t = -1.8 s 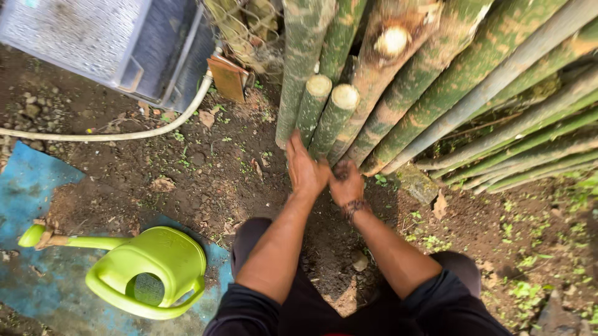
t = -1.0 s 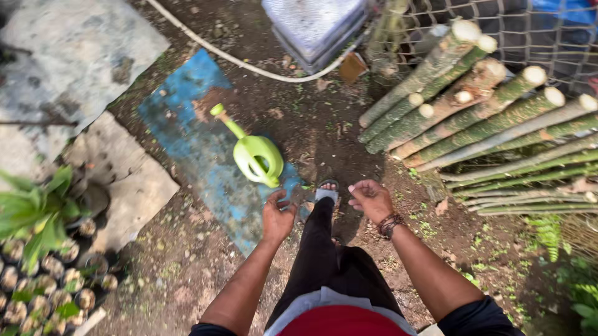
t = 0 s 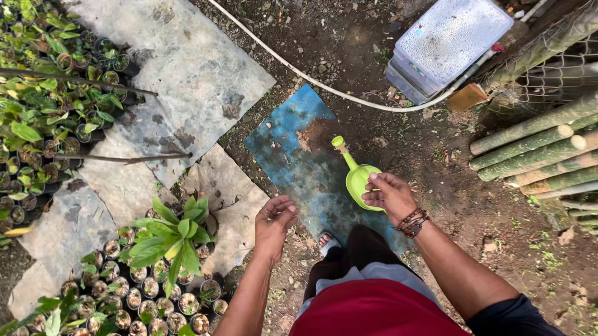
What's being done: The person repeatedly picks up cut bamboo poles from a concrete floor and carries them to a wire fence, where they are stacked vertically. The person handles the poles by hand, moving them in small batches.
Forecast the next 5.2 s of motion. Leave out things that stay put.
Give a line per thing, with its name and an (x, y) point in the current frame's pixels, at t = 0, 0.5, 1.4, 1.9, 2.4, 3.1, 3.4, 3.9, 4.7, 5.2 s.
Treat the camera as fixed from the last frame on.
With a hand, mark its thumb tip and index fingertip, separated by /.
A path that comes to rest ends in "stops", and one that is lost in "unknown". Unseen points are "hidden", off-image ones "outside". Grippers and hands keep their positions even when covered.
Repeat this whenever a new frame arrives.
left hand: (290, 209)/(287, 197) (246, 47)/(246, 44) outside outside outside outside outside outside outside outside
right hand: (374, 175)/(373, 180) (326, 49)/(326, 57) outside outside outside outside outside outside outside outside

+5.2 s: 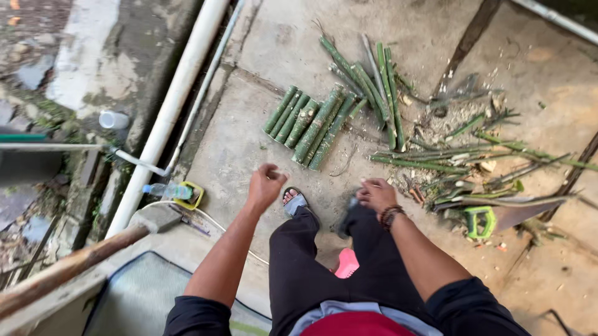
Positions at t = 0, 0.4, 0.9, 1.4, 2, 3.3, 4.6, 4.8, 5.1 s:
thick green bamboo pole with a tan band: (318, 124) (318, 124) (317, 122) (314, 143) (377, 191) outside outside outside outside
thick green bamboo pole: (333, 133) (333, 133) (331, 132) (330, 152) (382, 208) outside outside outside outside
left hand: (286, 175)/(276, 169) (308, 151)/(293, 142) (313, 147)/(302, 135) (316, 159)/(315, 156) (373, 225)/(377, 209) outside outside outside outside
right hand: (364, 181)/(366, 182) (324, 154)/(336, 155) (320, 143)/(335, 142) (322, 160)/(322, 159) (374, 219)/(377, 205) outside outside outside outside

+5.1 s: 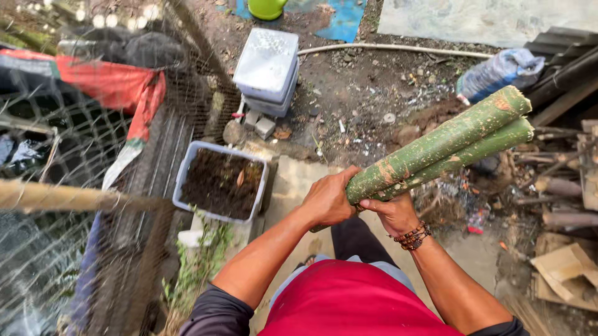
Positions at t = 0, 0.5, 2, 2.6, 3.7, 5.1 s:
thick green bamboo pole with a tan band: (420, 152) outside outside outside outside (182, 61)
thick green bamboo pole: (439, 165) outside outside outside outside (172, 58)
left hand: (360, 205)/(361, 176) outside outside outside outside (180, 50)/(189, 55)
right hand: (363, 202)/(368, 179) (367, 12)/outside outside outside outside (176, 45)/(170, 55)

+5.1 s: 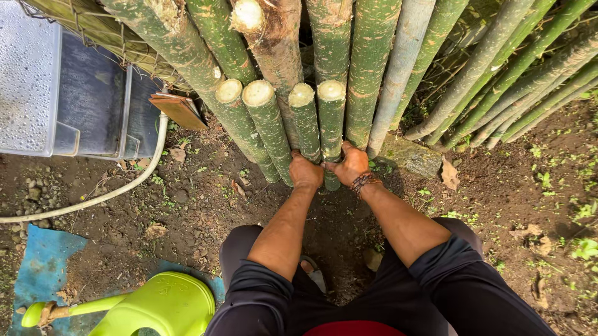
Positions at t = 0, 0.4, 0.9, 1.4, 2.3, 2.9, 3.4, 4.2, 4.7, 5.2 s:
thick green bamboo pole: (331, 131) (331, 129) (331, 143) (331, 143) (331, 143) (331, 143) (331, 143) hidden hidden hidden
left hand: (323, 165)/(296, 154) (322, 168)/(294, 159) (247, 265)/(222, 246) unknown
right hand: (325, 167)/(343, 144) (324, 168)/(340, 146) (341, 265)/(352, 285) outside unknown

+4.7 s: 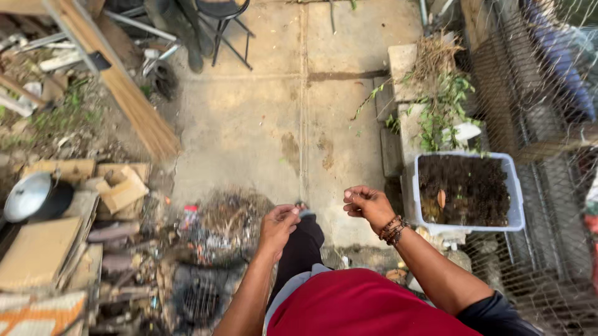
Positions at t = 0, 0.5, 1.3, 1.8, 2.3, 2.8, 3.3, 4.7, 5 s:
left hand: (296, 211)/(296, 209) (294, 14)/(293, 15) outside outside outside outside outside outside outside
right hand: (348, 194)/(347, 195) (336, 19)/(334, 25) outside outside outside outside outside outside outside

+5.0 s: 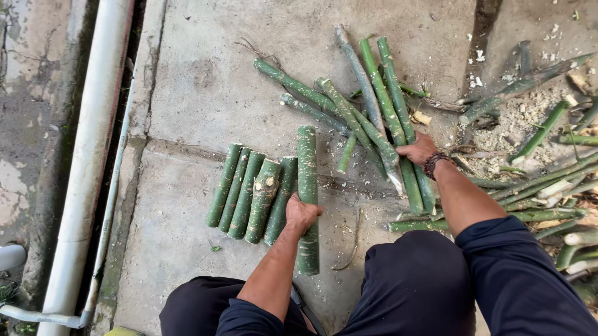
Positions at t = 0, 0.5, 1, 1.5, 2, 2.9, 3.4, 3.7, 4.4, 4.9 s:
thick speckled green bamboo pole: (307, 199) (306, 174) (307, 177) (304, 177) (304, 181) hidden hidden hidden hidden hidden
bunch of thin green bamboo poles: (400, 126) (429, 117) (402, 94) (387, 96) (375, 110) hidden hidden hidden hidden hidden
left hand: (322, 209)/(309, 196) (321, 189)/(310, 175) stops
right hand: (397, 150)/(404, 138) (419, 145)/(426, 134) (402, 123)/(408, 107) (384, 116)/(394, 103) (373, 131)/(383, 113) unknown

